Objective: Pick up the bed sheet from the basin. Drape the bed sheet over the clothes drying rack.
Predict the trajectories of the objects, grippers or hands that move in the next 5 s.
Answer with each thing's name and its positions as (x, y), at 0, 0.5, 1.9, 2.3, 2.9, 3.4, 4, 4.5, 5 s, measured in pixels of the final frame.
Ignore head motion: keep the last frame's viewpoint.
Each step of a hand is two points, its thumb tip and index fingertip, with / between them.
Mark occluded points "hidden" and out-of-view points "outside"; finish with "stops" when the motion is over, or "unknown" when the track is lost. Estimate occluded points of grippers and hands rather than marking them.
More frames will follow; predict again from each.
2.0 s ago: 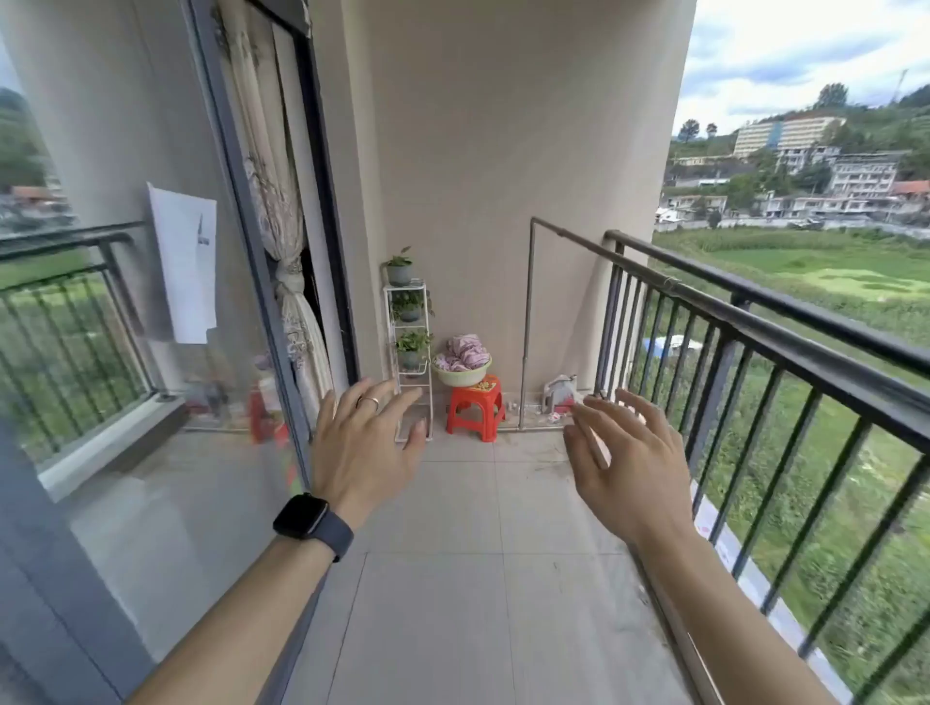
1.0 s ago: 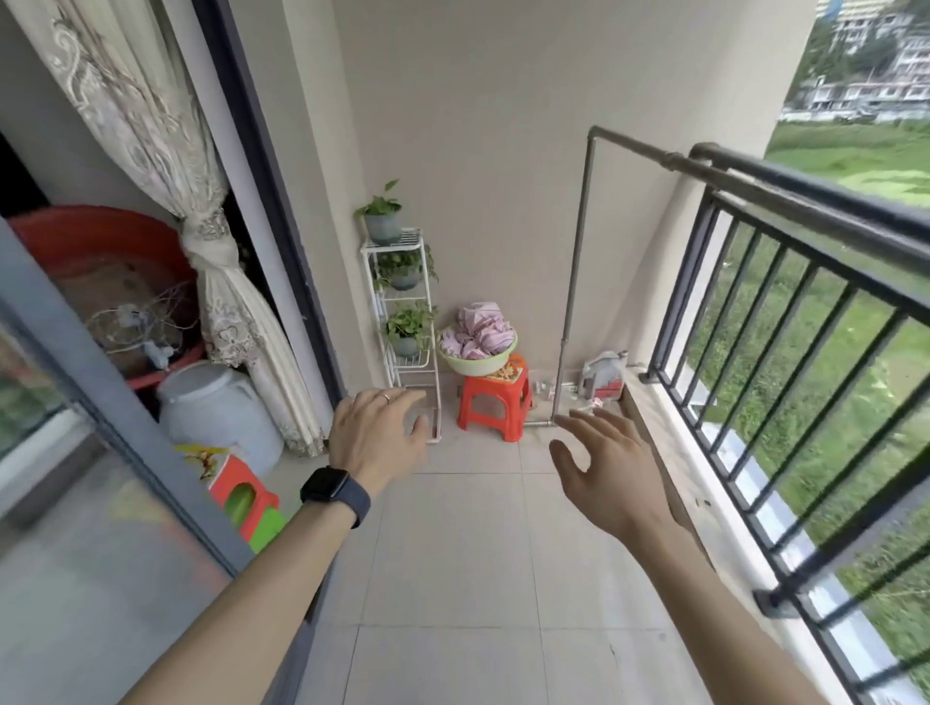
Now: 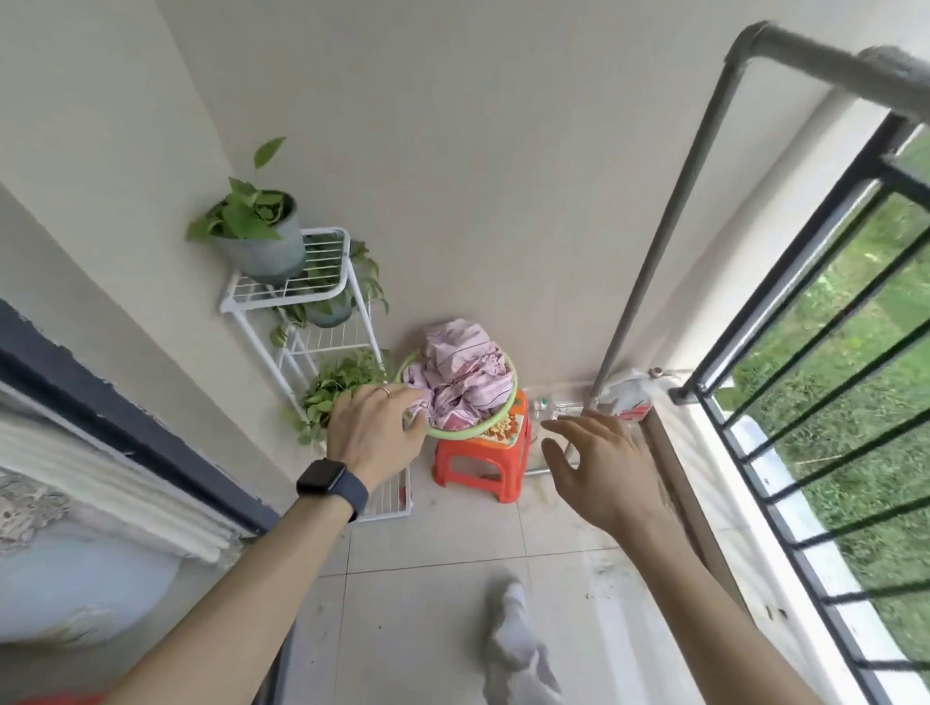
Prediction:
pink patterned bed sheet: (461, 375) (461, 375) (465, 339) (477, 227) (588, 62) outside outside (700, 44) outside
left hand: (420, 411)/(423, 393) (434, 326)/(434, 321) (426, 345)/(428, 348) (431, 210)/(436, 211) (548, 79)/(551, 2) outside outside outside outside
right hand: (549, 445)/(545, 426) (488, 331)/(484, 324) (501, 322)/(500, 313) (519, 199)/(516, 193) outside outside outside outside outside

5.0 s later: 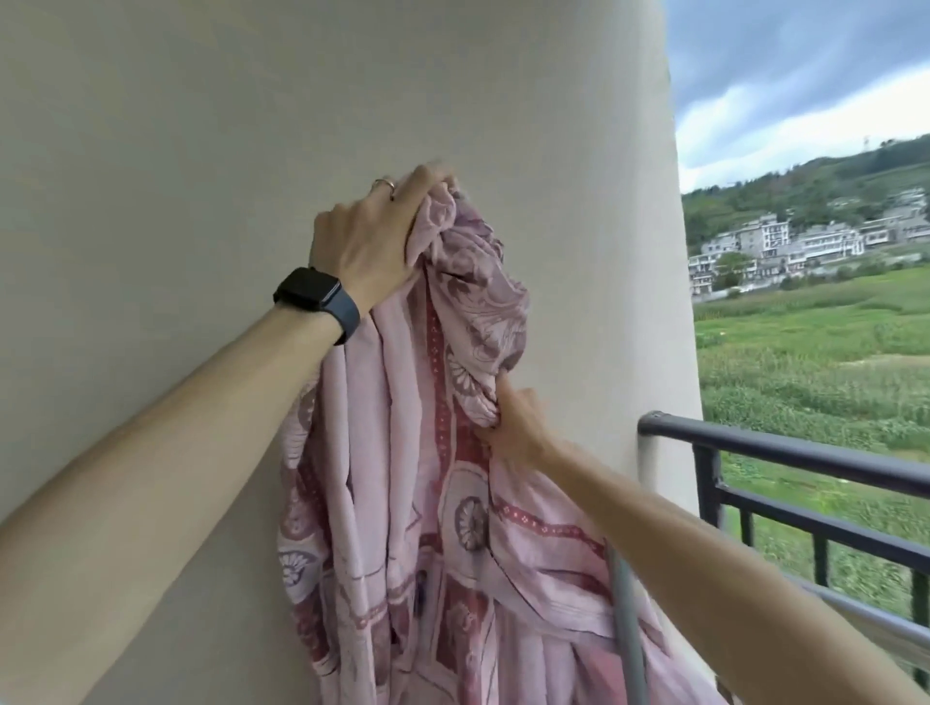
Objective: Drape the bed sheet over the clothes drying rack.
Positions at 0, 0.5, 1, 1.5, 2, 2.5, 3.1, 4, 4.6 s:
pink patterned bed sheet: (436, 480) (437, 516) (494, 505) (514, 538) (429, 539) (392, 565) (458, 547) (708, 467) outside
left hand: (407, 229)/(439, 170) (315, 339)/(319, 272) (478, 422)/(476, 417) (416, 425)/(405, 401) (386, 321)/(399, 313) (327, 425)/(320, 409) (407, 471)/(399, 421) (664, 269)/(660, 235) (814, 560)/(774, 523)
right hand: (477, 428)/(491, 370) (543, 383)/(531, 344) (510, 318)/(492, 326) (608, 384)/(604, 351) (440, 520)/(446, 459) (488, 508)/(476, 445) (575, 408)/(564, 390) (889, 336)/(914, 286) outside

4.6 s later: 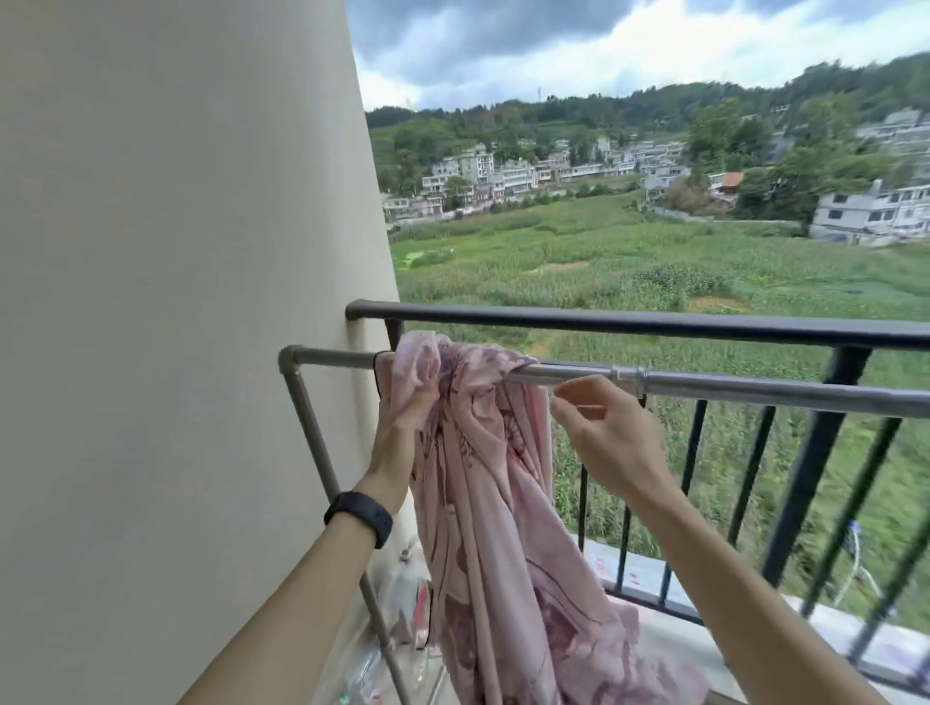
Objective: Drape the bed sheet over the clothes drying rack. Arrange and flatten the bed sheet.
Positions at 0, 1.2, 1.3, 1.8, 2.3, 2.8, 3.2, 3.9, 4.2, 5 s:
pink patterned bed sheet: (501, 531) (456, 429) (457, 431) (479, 451) (552, 471) (575, 495) (416, 456) (408, 422) (398, 449) (416, 478)
left hand: (444, 384)/(426, 365) (347, 263)/(358, 256) (330, 261)/(345, 247) (335, 247)/(338, 262) (381, 301)/(369, 309) (345, 352)/(327, 357) (313, 386)/(303, 382) (310, 325)/(297, 316) (268, 321)/(278, 316) (268, 291)/(272, 298)
right hand: (548, 399)/(550, 394) (673, 269)/(659, 309) (693, 262)/(678, 306) (688, 287)/(706, 301) (845, 363)/(895, 367) (445, 365)/(461, 328) (305, 321)/(352, 313) (345, 260)/(349, 257) (327, 317)/(368, 350) (378, 364)/(400, 331)

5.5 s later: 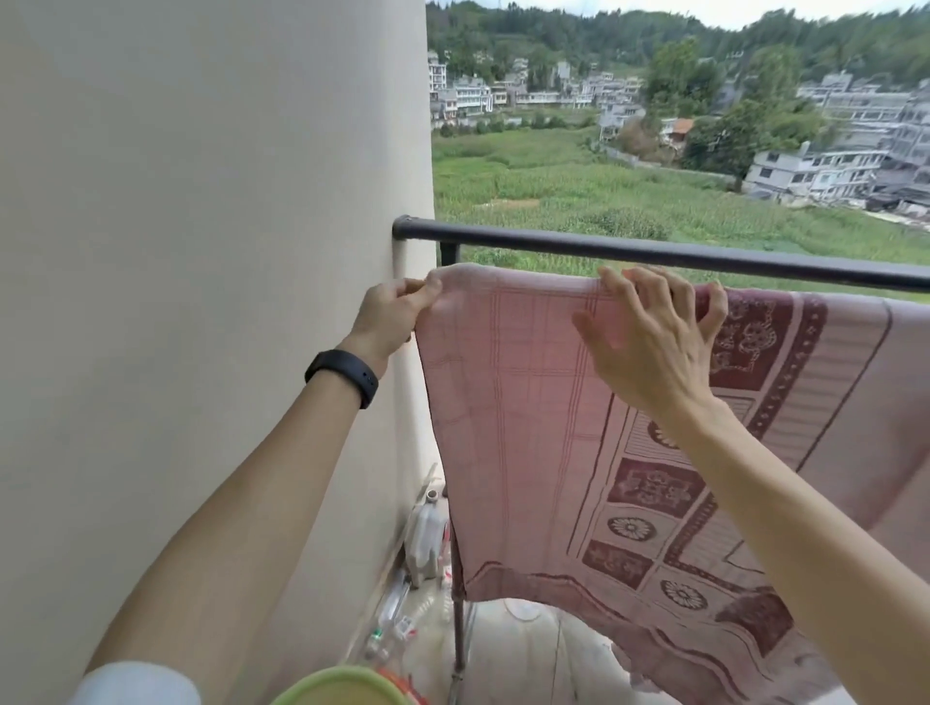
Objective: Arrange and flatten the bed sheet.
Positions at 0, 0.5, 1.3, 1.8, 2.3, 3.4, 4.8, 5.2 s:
pink patterned bed sheet: (668, 465) (678, 484) (725, 500) (744, 561) (704, 552) (818, 545) outside outside
left hand: (441, 273)/(440, 295) (425, 326)/(422, 332) (410, 248)/(407, 279) (486, 516)/(475, 529) (457, 570)/(453, 563) outside outside outside/(918, 375)
right hand: (581, 314)/(611, 267) (620, 334)/(618, 321) (606, 304)/(620, 280) (588, 512)/(618, 449) (590, 445)/(625, 374) outside outside outside

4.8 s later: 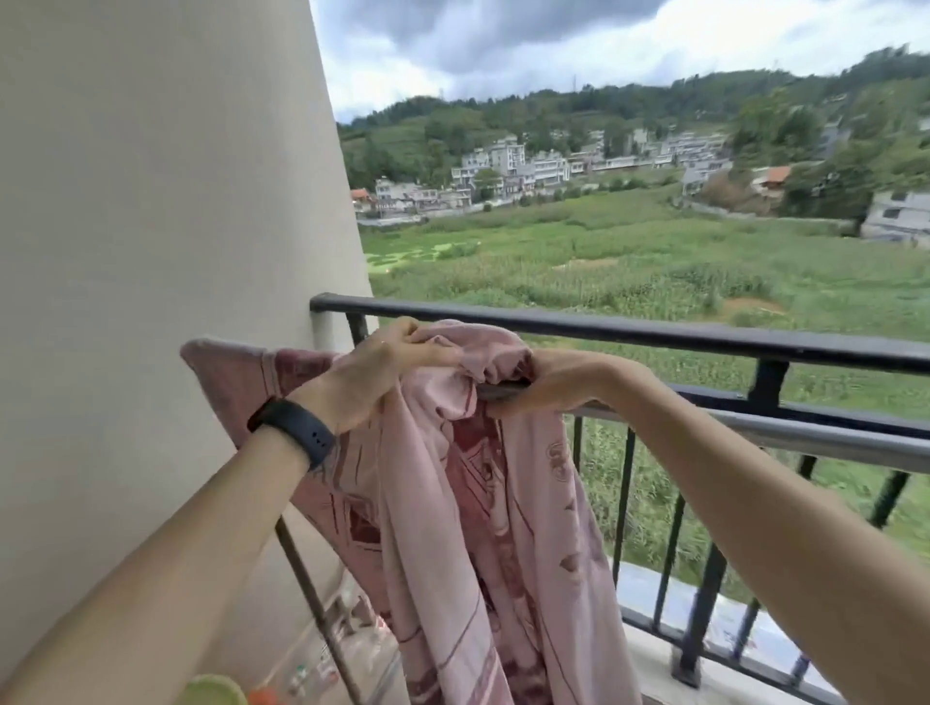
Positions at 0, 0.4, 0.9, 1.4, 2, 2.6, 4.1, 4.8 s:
pink patterned bed sheet: (458, 501) (430, 473) (285, 423) (267, 455) (259, 429) (250, 447) (312, 409) (290, 370)
left hand: (460, 358)/(457, 348) (343, 354)/(358, 354) (191, 330)/(160, 311) (269, 366)/(250, 376) (189, 303)/(196, 331) (230, 371)/(203, 363) (262, 297)/(256, 306) (157, 231)/(149, 271)
right hand: (485, 417)/(483, 403) (447, 315)/(445, 323) (288, 305)/(299, 289) (271, 361)/(284, 363) (249, 278)/(250, 300) (244, 362)/(242, 342) (304, 246)/(325, 258) (284, 238)/(290, 260)

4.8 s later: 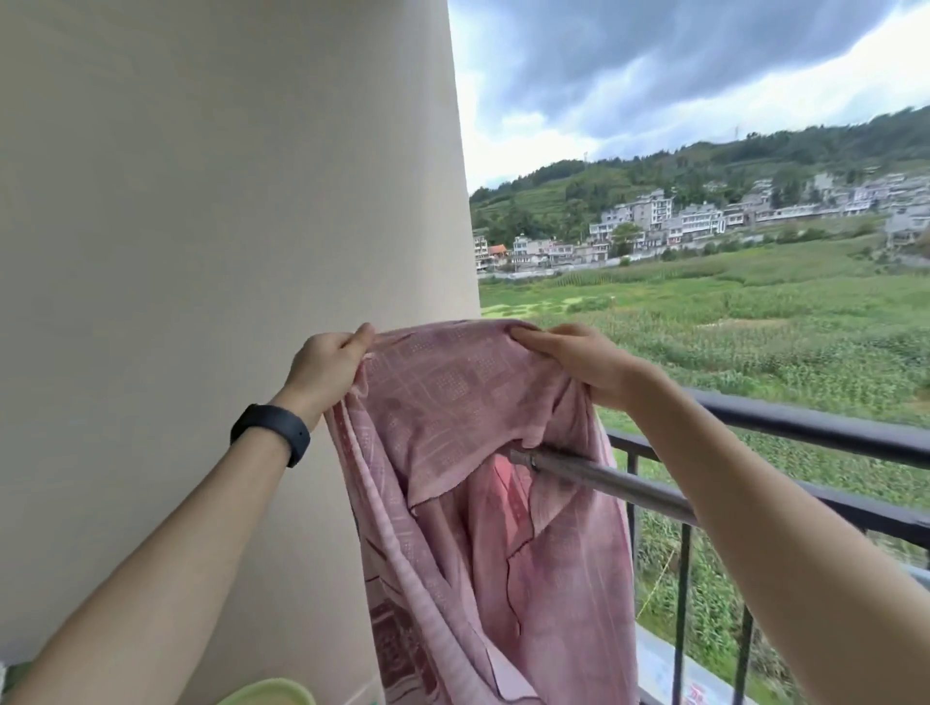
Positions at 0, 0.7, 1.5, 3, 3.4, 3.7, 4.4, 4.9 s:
pink patterned bed sheet: (494, 509) (414, 571) (554, 647) (515, 599) (529, 563) (537, 558) (497, 508) (404, 473)
left hand: (371, 322)/(357, 369) (465, 470)/(447, 465) (705, 516)/(701, 451) (597, 475)/(593, 464) (615, 506)/(615, 496) (605, 548)/(618, 526) (448, 485)/(428, 476) (355, 422)/(348, 417)
right hand: (506, 336)/(506, 361) (473, 464)/(481, 453) outside outside outside (897, 642)/outside (494, 517)/(537, 527) (376, 431)/(408, 426)

